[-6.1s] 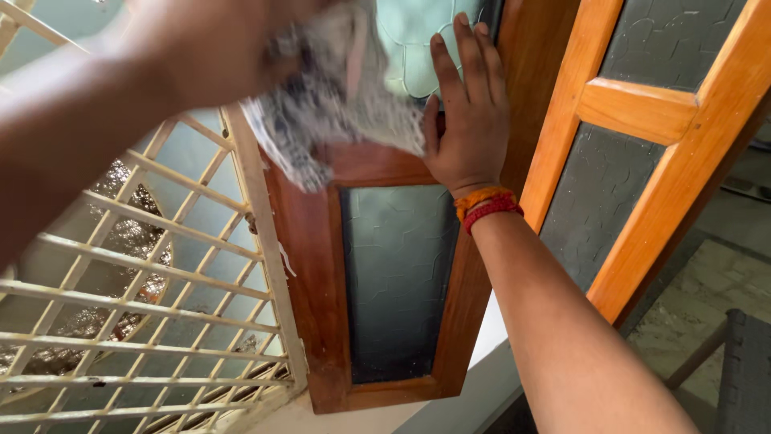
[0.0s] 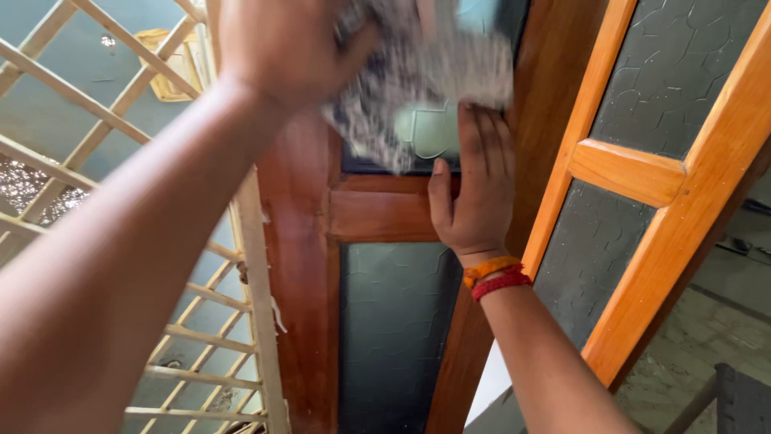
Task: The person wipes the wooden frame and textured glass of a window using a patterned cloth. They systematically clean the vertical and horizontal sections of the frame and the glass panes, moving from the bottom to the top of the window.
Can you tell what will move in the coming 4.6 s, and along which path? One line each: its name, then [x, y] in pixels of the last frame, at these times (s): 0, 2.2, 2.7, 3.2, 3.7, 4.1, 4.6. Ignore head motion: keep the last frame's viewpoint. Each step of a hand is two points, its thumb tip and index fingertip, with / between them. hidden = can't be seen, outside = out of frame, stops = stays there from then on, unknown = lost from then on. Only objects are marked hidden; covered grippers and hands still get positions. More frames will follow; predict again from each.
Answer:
patterned grey-white cloth: [416, 75] hidden [502, 39] outside outside outside outside
left hand: [371, 60]/[371, 10] [347, 86]/outside [366, 53]/outside outside outside outside outside

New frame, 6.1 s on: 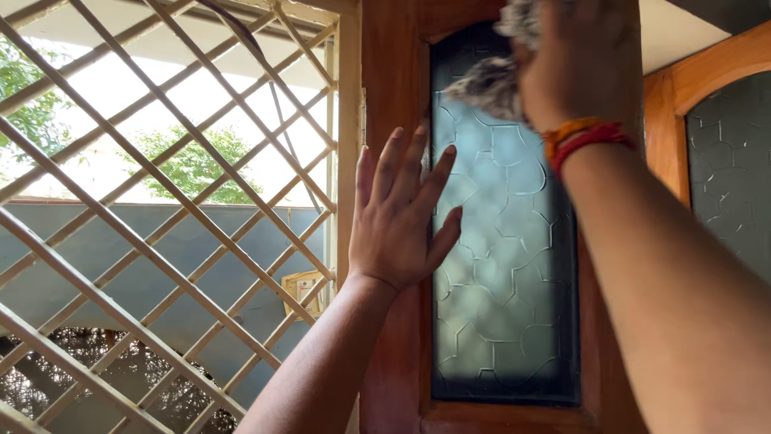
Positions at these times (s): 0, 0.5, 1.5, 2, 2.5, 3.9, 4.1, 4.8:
patterned grey-white cloth: [512, 60] [596, 104] [626, 345] [632, 397] [637, 268] outside outside outside
left hand: [457, 209]/[449, 146] [425, 197]/[386, 138] [465, 367]/[433, 292] [471, 388]/[437, 312] [474, 387]/[444, 313] outside outside outside
right hand: [514, 45]/outside [578, 101]/[650, 42] [593, 354]/[667, 319] [589, 397]/[678, 367] [609, 279]/[690, 251] outside outside outside

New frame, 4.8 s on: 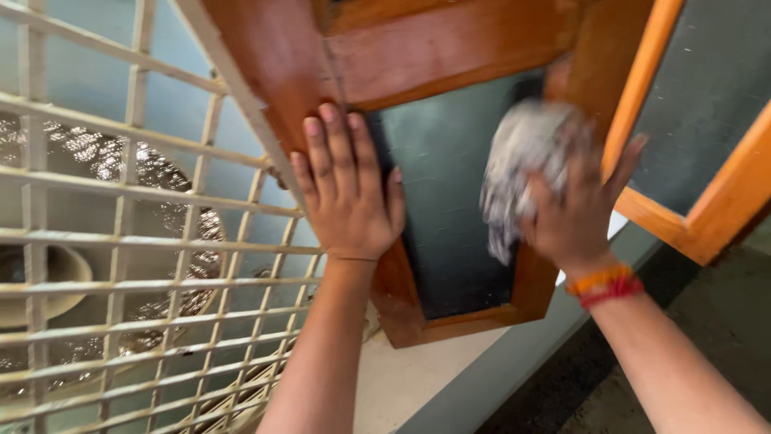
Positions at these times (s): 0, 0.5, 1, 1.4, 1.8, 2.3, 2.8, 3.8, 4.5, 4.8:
patterned grey-white cloth: [528, 163] [453, 227] [407, 163] [501, 206] [610, 86] [614, 138] outside outside hidden hidden
left hand: [392, 166]/[351, 115] [386, 166]/[346, 118] [392, 169]/[346, 119] [387, 168]/[351, 121] [382, 169]/[352, 122] [381, 171]/[351, 122] [377, 174]/[353, 122] unknown
right hand: [511, 201]/[526, 163] [460, 243]/[449, 234] [423, 200]/[414, 171] [523, 220]/[505, 209] [559, 129]/[645, 79] [603, 130]/[644, 98] outside [342, 92]/outside unknown

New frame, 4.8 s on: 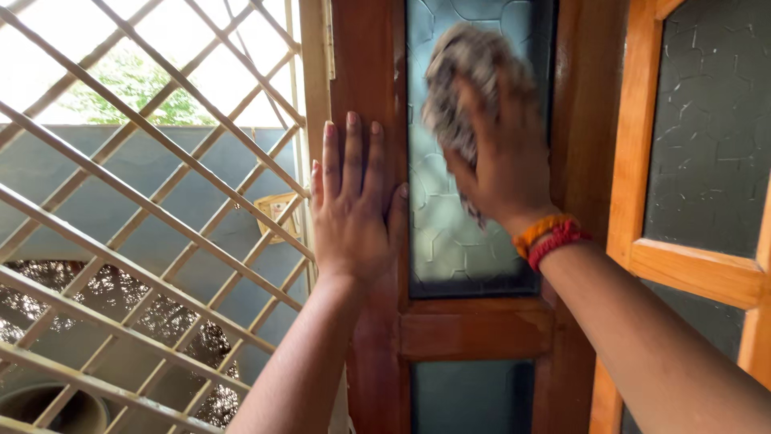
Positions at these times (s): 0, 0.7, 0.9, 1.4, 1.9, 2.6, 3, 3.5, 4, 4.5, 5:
patterned grey-white cloth: [470, 96] outside outside [507, 85] [503, 108] [467, 267] [487, 97] [453, 264] [453, 257] [516, 291] [443, 414]
left hand: [404, 188]/[373, 124] [404, 185]/[374, 121] [402, 186]/[371, 124] [423, 118]/[418, 31] [427, 71]/outside [413, 288]/[407, 226] [417, 296]/[409, 236] [406, 349]/[388, 290] [405, 369]/[387, 312] outside/[387, 353] [390, 433]/[403, 373]
right hand: [442, 142]/[461, 77] [518, 31]/outside [487, 44]/outside [476, 138]/[507, 69] [474, 154]/[502, 88] [488, 321]/[461, 273] [459, 152]/[483, 93] [478, 300]/[453, 261] [437, 304]/[451, 260] [506, 307]/[522, 265] outside/[438, 424]

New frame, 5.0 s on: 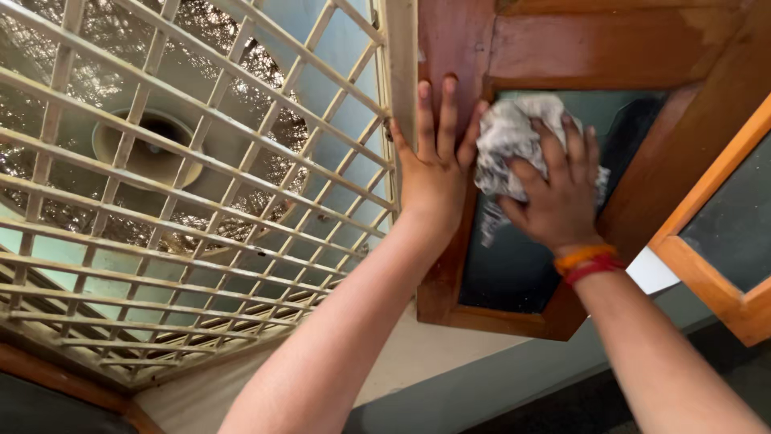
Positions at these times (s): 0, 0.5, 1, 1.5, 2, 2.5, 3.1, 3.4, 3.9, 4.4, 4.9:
patterned grey-white cloth: [518, 147] [524, 102] [597, 197] [508, 215] [544, 160] [496, 229] [494, 232] [457, 224] [461, 155] [514, 130] [568, 114]
wooden window shutter with textured glass: [584, 42] [584, 42] [584, 42] [584, 42] [584, 42] [584, 42] [584, 42] [584, 42] [584, 42] [584, 42] outside
left hand: [456, 163]/[479, 100] [450, 166]/[484, 117] [435, 194]/[472, 146] [459, 224]/[477, 177] [446, 243]/[474, 199] [446, 258]/[461, 215] [483, 243]/[454, 203] [468, 219]/[447, 190] [478, 150]/[448, 142] [530, 164]/[522, 118] [593, 120]/[555, 90]
right hand: [494, 190]/[511, 156] [511, 139]/[554, 92] [579, 230]/[598, 200] [501, 241]/[501, 220] [522, 198]/[534, 158] [516, 269]/[492, 233] [503, 254]/[510, 215] [462, 255]/[460, 226] [565, 244]/[563, 216] [673, 103]/outside [680, 72]/[770, 39]

